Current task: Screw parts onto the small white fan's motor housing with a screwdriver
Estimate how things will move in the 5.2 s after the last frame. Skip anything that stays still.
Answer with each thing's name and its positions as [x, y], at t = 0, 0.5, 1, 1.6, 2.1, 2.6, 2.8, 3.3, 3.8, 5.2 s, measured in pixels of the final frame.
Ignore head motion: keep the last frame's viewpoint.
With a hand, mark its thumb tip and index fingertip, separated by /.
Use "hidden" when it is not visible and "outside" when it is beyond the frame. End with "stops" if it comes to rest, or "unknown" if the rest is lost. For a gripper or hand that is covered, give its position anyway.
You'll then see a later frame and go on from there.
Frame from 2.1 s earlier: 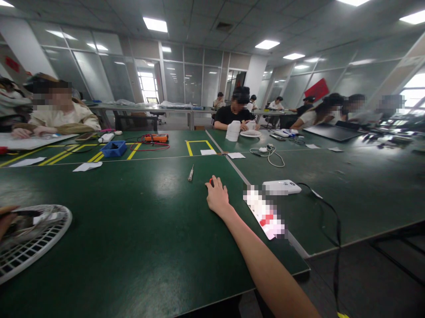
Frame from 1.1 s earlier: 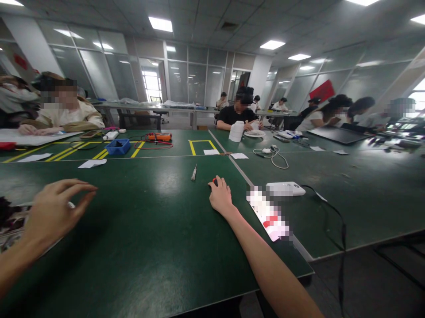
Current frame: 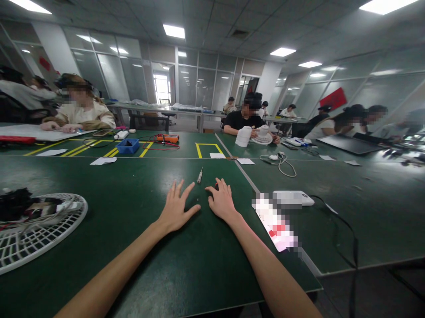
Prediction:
white fan grille with motor: [33, 224] [33, 224] [79, 217] [185, 202] [184, 201] [178, 199] stops
right hand: [211, 198]/[206, 189] [200, 203]/[196, 200] [202, 201]/[199, 200] [208, 192]/[205, 190] [215, 182]/[211, 185] [193, 194]/[192, 195] [191, 195]/[189, 196] [189, 198]/[185, 197] [186, 204]/[183, 197] [183, 206]/[180, 200]

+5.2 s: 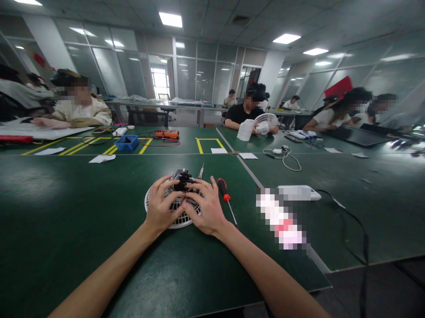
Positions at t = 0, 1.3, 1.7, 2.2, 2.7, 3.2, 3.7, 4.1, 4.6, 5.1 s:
red and black screwdriver: [226, 195] [220, 182] [218, 183] [215, 184] [215, 184] [216, 182] [217, 180] [216, 182] [216, 181] [220, 181]
left hand: [183, 197]/[184, 195] [181, 194]/[184, 191] [179, 192]/[183, 188] [177, 193]/[180, 191] [179, 192]/[183, 190] [179, 192]/[179, 184] [178, 192]/[177, 182] [178, 191]/[181, 184] [180, 192]/[181, 182] [187, 187]/[189, 178]
right hand: [183, 204]/[181, 197] [222, 176]/[225, 174] [222, 178]/[227, 179] [217, 178]/[223, 180] [217, 177]/[223, 179] [220, 177]/[227, 176] [219, 175]/[229, 171] [217, 176]/[225, 177] [222, 178]/[225, 178] [226, 178]/[229, 177]

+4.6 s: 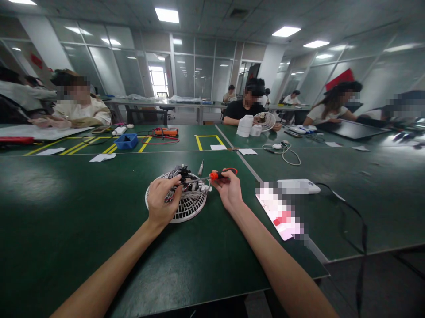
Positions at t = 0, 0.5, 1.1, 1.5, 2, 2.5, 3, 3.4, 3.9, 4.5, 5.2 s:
red and black screwdriver: [215, 176] [219, 176] [223, 176] [226, 176] [225, 177] [225, 178] [221, 180] [221, 179] [220, 180] [220, 178] [220, 175]
left hand: [180, 187]/[181, 177] [186, 182]/[188, 173] [188, 187]/[172, 168] [183, 186]/[152, 177] [183, 182]/[162, 162] [179, 181]/[159, 162] [183, 181]/[161, 164] [183, 180]/[162, 164] [182, 180]/[161, 166] [184, 180]/[164, 165] [186, 179]/[164, 163]
right hand: [221, 172]/[224, 172] [225, 172]/[228, 171] [230, 172]/[232, 172] [233, 172]/[236, 173] [231, 172]/[233, 174] [231, 173]/[233, 175] [227, 175]/[230, 177] [226, 174]/[229, 176] stops

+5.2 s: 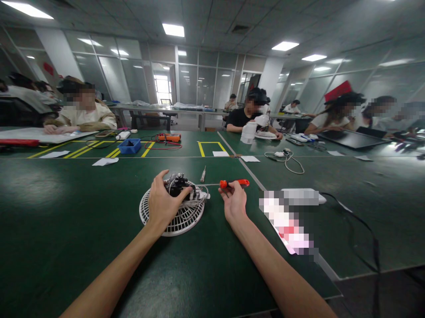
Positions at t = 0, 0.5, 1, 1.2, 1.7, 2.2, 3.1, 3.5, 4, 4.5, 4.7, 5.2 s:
left hand: [189, 187]/[167, 170] [188, 187]/[168, 172] [188, 187]/[171, 173] [187, 186]/[171, 173] [186, 186]/[172, 173] [186, 187]/[171, 173] [186, 187]/[171, 174] [187, 187]/[171, 174] [186, 189]/[171, 174] [181, 185]/[170, 174] stops

